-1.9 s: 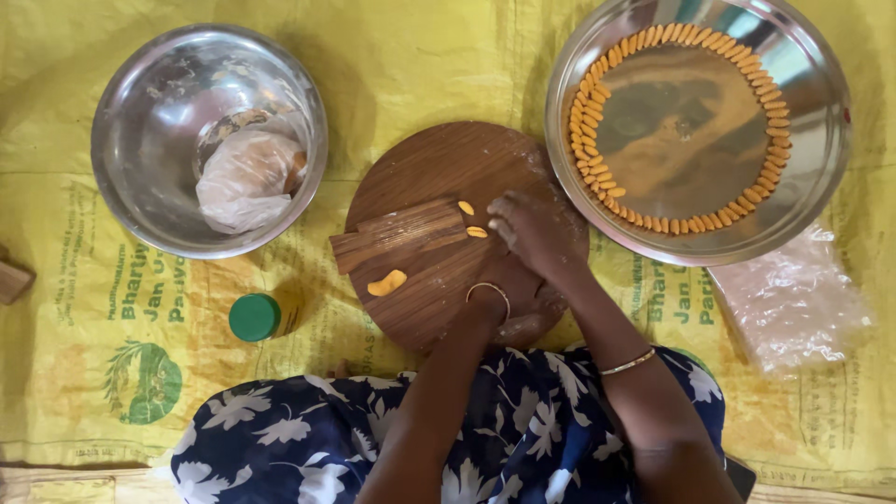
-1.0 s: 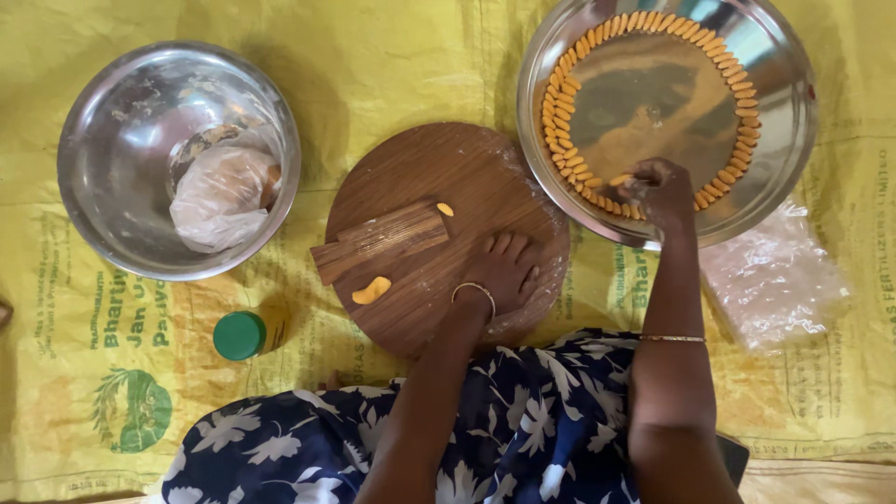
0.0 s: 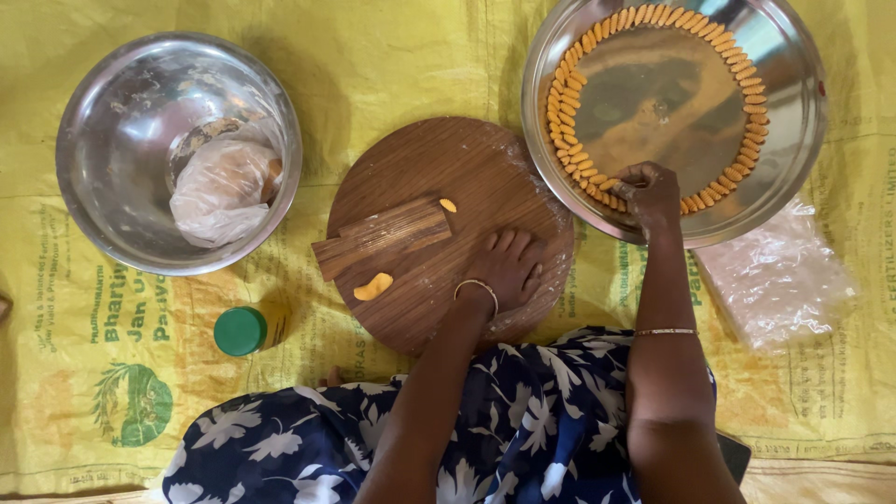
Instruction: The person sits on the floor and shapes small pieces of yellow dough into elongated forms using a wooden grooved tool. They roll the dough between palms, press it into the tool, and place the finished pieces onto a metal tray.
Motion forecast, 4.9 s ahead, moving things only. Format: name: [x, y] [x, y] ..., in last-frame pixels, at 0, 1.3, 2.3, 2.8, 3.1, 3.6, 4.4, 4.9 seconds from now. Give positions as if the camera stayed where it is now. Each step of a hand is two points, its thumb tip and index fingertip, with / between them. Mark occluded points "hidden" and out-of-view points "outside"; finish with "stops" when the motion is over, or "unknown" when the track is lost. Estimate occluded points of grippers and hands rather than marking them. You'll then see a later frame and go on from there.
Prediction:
small elongated dough piece: [448, 204] [449, 201] [626, 188] [624, 188] [625, 188] [626, 188] hidden hidden
yellow dough lump: [372, 287] [372, 287] [372, 287] [372, 287] [372, 287] [372, 287] [372, 287] [395, 295]
left hand: [536, 273]/[535, 245] [536, 275]/[533, 250] [538, 270]/[536, 244] [540, 269]/[536, 245] [539, 269]/[538, 243] [540, 270]/[539, 243] [510, 286]/[524, 259] [387, 269]/[387, 245]
right hand: [617, 186]/[619, 177] [458, 208]/[451, 185] [633, 185]/[641, 179] [629, 185]/[638, 179] [629, 185]/[637, 179] [632, 185]/[638, 178] [551, 208]/[547, 201] [486, 271]/[481, 255]

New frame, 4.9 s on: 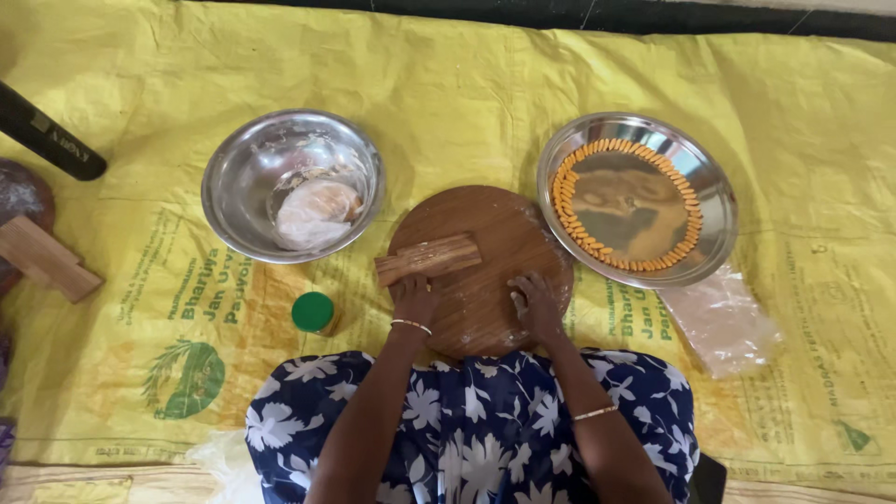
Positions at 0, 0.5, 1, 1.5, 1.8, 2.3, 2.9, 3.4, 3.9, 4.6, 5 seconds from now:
yellow dough lump: [449, 299] [473, 301] [478, 283] [485, 287] [485, 284] [474, 285] [479, 278] [471, 274] [466, 275] [480, 293] [480, 293]
left hand: [430, 297]/[433, 278] [478, 292]/[478, 288] [492, 284]/[485, 285] [489, 288]/[487, 285] [484, 277]/[485, 279] [479, 290]/[482, 284] [481, 277]/[490, 281] [478, 279]/[486, 275] [475, 286]/[480, 270] [470, 258]/[489, 266] [434, 234]/[478, 224]
right hand: [515, 294]/[513, 281] [480, 298]/[474, 282] [491, 293]/[489, 279] [497, 288]/[493, 279] [490, 296]/[487, 277] [492, 294]/[492, 286] [501, 277]/[495, 271] [499, 282]/[495, 276] [502, 284]/[496, 277] [493, 274]/[483, 261] [445, 266]/[450, 229]

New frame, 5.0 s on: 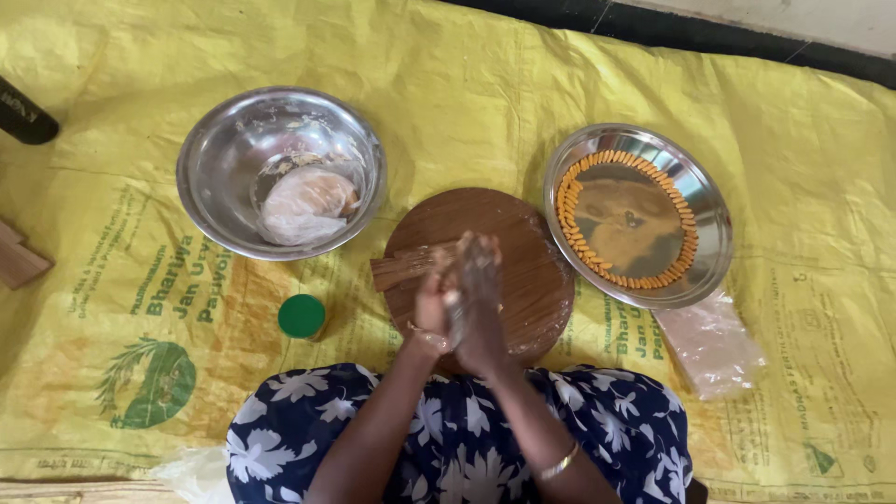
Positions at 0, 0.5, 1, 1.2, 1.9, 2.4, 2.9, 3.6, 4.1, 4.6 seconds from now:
round steel tray: [638, 216] [638, 216] [638, 216] [638, 216] [638, 216] [638, 216] [656, 223] [656, 213] [650, 233] [651, 234]
left hand: [440, 249]/[484, 239] [422, 275]/[473, 234] [435, 256]/[473, 246] [420, 260]/[451, 254] [419, 262]/[465, 238] [443, 270]/[482, 254] [464, 269]/[484, 271] [461, 276]/[480, 277] [468, 280]/[480, 275] [472, 277]/[494, 268]
right hand: [452, 284]/[457, 243] [420, 296]/[437, 245] [430, 274]/[429, 224] [440, 268]/[444, 222] [424, 254]/[437, 221] [433, 275]/[430, 239] [595, 311]/[596, 287] [644, 305]/[646, 293] [669, 337]/[670, 323] [531, 283]/[527, 255]

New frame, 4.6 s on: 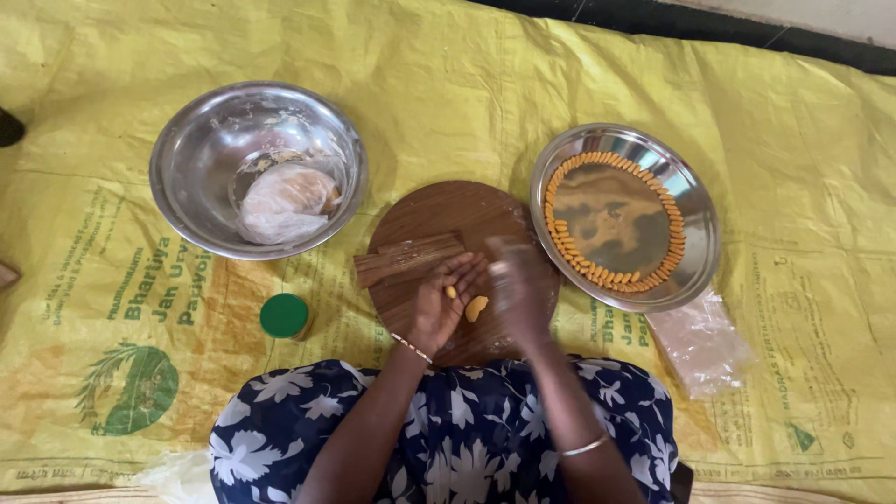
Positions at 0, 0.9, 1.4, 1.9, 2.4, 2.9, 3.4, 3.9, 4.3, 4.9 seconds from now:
yellow dough lump: [476, 308] [476, 308] [476, 308] [476, 308] [476, 308] [476, 308] [476, 308] [476, 308] [474, 281] [471, 275]
small yellow dough ball: [451, 291] hidden hidden hidden hidden [492, 259] [515, 253] stops
left hand: [448, 266]/[470, 256] [426, 260]/[451, 243] [426, 261]/[452, 246] [413, 259]/[440, 249] [414, 248]/[398, 223] [415, 240]/[412, 222] [431, 251]/[423, 236] [431, 251]/[420, 235] [465, 270]/[454, 256] [463, 271]/[465, 269]
right hand: [508, 270]/[502, 242] [419, 251]/[441, 212] [429, 246]/[445, 211] [428, 250]/[425, 210] [434, 266]/[419, 245] [496, 263]/[492, 255] [515, 259]/[514, 248] [493, 308]/[472, 288] [474, 287]/[473, 277] [471, 271]/[473, 265]

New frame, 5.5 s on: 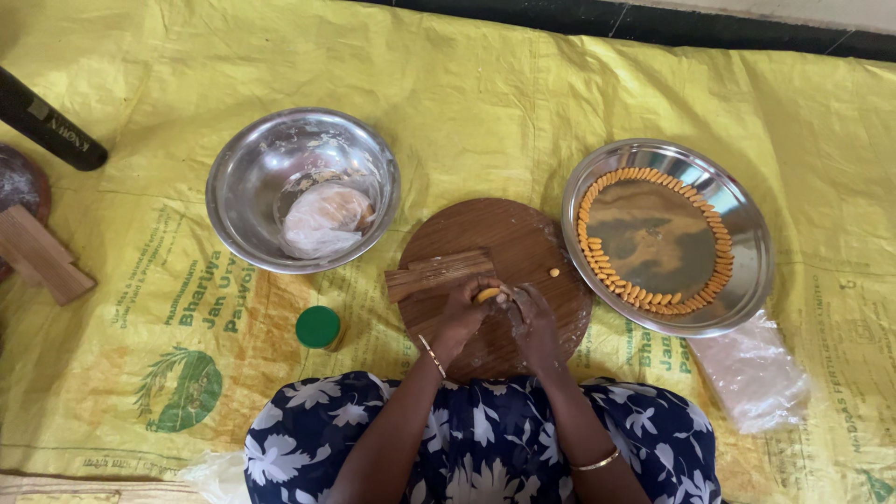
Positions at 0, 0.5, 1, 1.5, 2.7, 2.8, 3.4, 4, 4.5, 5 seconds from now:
left hand: [502, 301]/[501, 287] [502, 299]/[501, 293] [489, 295]/[496, 280] [500, 292]/[500, 291] [565, 323]/[544, 294] [568, 311]/[534, 282] [600, 312]/[575, 269] [574, 296]/[564, 252] [596, 294]/[583, 241] [594, 304]/[584, 257]
right hand: [507, 305]/[508, 289] [510, 302]/[505, 308] [523, 292]/[513, 293] [517, 296]/[501, 306] [559, 280]/[523, 263] [562, 286]/[525, 262] [596, 297]/[555, 263] [582, 295]/[536, 276] [577, 289]/[523, 276] [585, 297]/[540, 270]

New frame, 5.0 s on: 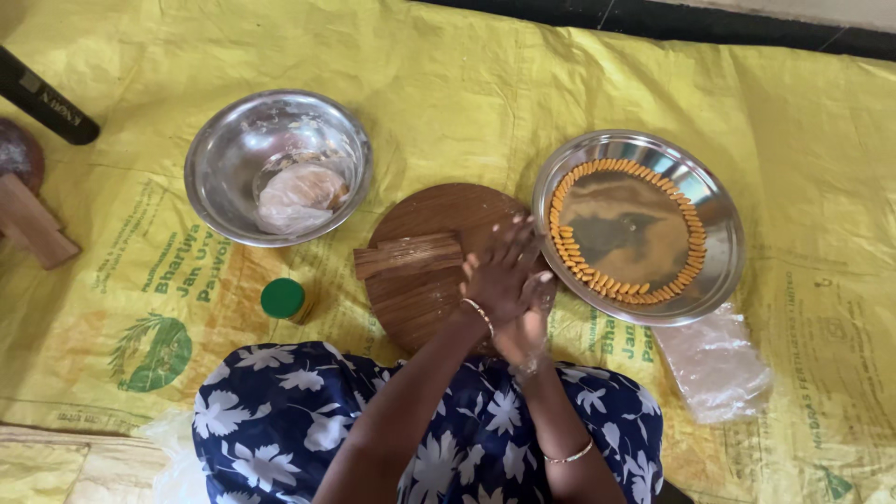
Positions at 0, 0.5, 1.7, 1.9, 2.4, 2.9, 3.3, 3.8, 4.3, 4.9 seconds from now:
yellow dough lump: [480, 285] [480, 285] [480, 285] [480, 285] [480, 285] [480, 285] [480, 285] [479, 283] [477, 283] [482, 309]
small yellow dough ball: hidden hidden hidden hidden hidden hidden [530, 271] [531, 283] [525, 281] [515, 284]
left hand: [549, 283]/[544, 238] [560, 286]/[550, 243] [566, 326]/[563, 275] [553, 291]/[542, 241] [556, 277]/[548, 234] [524, 266]/[524, 227] [478, 285]/[480, 264] [484, 294]/[477, 280] [481, 291]/[471, 282] [477, 286]/[481, 283]
right hand: [537, 275]/[500, 249] [560, 273]/[510, 245] [570, 270]/[511, 239] [561, 280]/[499, 248] [556, 277]/[505, 256] [519, 283]/[482, 276] [537, 277]/[533, 267] [531, 279]/[531, 277] [538, 286]/[530, 276] [517, 286]/[515, 275]

